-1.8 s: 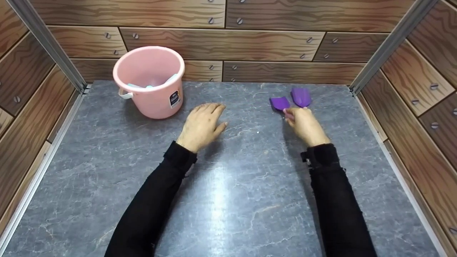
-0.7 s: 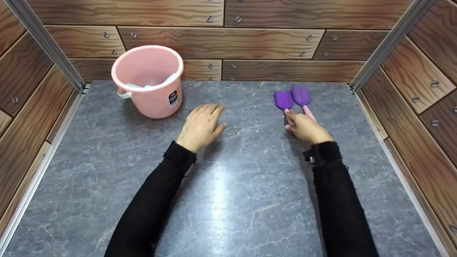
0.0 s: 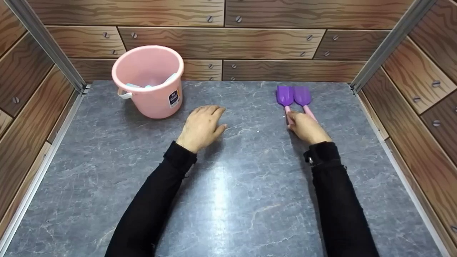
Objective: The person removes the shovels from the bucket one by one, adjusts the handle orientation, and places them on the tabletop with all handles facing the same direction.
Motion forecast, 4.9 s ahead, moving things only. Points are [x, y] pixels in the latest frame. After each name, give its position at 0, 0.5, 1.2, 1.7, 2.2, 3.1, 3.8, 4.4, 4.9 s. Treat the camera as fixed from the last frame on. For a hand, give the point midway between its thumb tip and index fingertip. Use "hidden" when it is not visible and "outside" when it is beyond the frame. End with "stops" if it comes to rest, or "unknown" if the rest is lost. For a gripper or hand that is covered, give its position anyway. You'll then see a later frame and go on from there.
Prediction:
light blue toy shovel: [170, 79] [170, 79] [170, 79] [170, 79] [170, 79] [170, 79] [170, 79] [168, 81] [146, 80]
left hand: [232, 121] [229, 118] [211, 99] [194, 89] [180, 85] [169, 81] [168, 85] [165, 88] [161, 92]
right hand: [291, 124] [290, 118] [279, 109] [267, 114] [256, 120] [244, 127] [240, 133] [242, 133] [244, 132]

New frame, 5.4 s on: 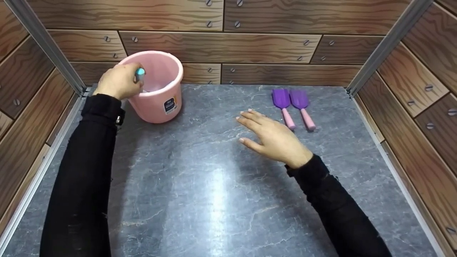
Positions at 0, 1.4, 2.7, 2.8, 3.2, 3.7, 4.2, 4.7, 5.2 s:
light blue toy shovel: [140, 76] [148, 64] [168, 60] [170, 61] [177, 64] [185, 71] [196, 75] [206, 82] [218, 88]
left hand: [151, 83] [156, 59] [180, 66] [181, 67] [190, 73] [195, 81] [203, 89] [210, 98] [220, 106]
right hand: [244, 132] [251, 128] [254, 123] [254, 123] [256, 121] [255, 119] [255, 118] [253, 112] [252, 110]

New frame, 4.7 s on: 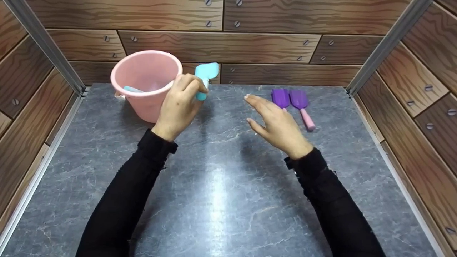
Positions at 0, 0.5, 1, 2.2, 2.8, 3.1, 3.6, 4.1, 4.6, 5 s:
light blue toy shovel: [205, 81] [217, 87] [227, 96] [242, 106] [251, 103] [253, 103] [257, 105] [258, 109] [259, 111] [261, 111]
left hand: [210, 98] [220, 106] [229, 114] [248, 125] [240, 114] [236, 113] [232, 114] [230, 116] stops
right hand: [252, 112] [251, 110] [248, 109] [247, 118] [255, 111] [259, 111] [263, 114] [264, 117] stops

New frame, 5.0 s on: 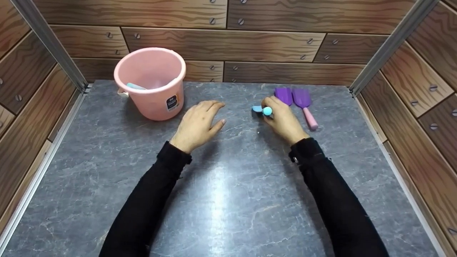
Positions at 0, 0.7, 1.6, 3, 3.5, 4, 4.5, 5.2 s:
left hand: [232, 116] [232, 119] [233, 121] [232, 123] [231, 123] [227, 119] [221, 109] [200, 85]
right hand: [269, 117] [266, 120] [267, 126] [271, 127] [268, 118] [263, 110] [260, 114] [255, 120]

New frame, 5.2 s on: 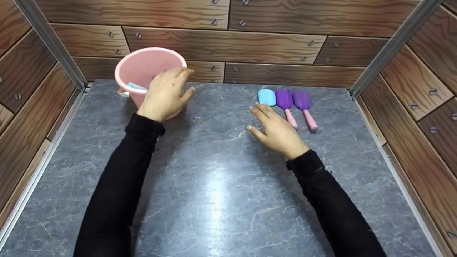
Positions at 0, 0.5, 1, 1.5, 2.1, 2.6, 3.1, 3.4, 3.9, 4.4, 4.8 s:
light blue toy shovel: hidden hidden hidden hidden [168, 77] [156, 86] [157, 84] [158, 80] [158, 68] [158, 63] [165, 55]
left hand: [201, 85] [184, 76] [183, 83] [182, 87] [180, 86] [169, 79] [167, 77] [167, 76] [164, 69] [163, 66] [166, 65]
right hand: [255, 121] [253, 124] [250, 126] stops

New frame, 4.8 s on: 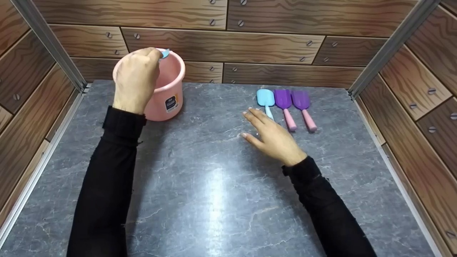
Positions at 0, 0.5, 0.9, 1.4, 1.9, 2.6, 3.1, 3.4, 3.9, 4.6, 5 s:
light blue toy shovel: [162, 55] [173, 55] [184, 60] [194, 68] [203, 76] [216, 89] [224, 97] [229, 102] [236, 110] [238, 112] [241, 111]
left hand: [164, 66] [181, 68] [192, 74] [201, 83] [209, 92] [221, 105] [228, 114] [232, 118] [239, 125] [246, 130] [247, 126]

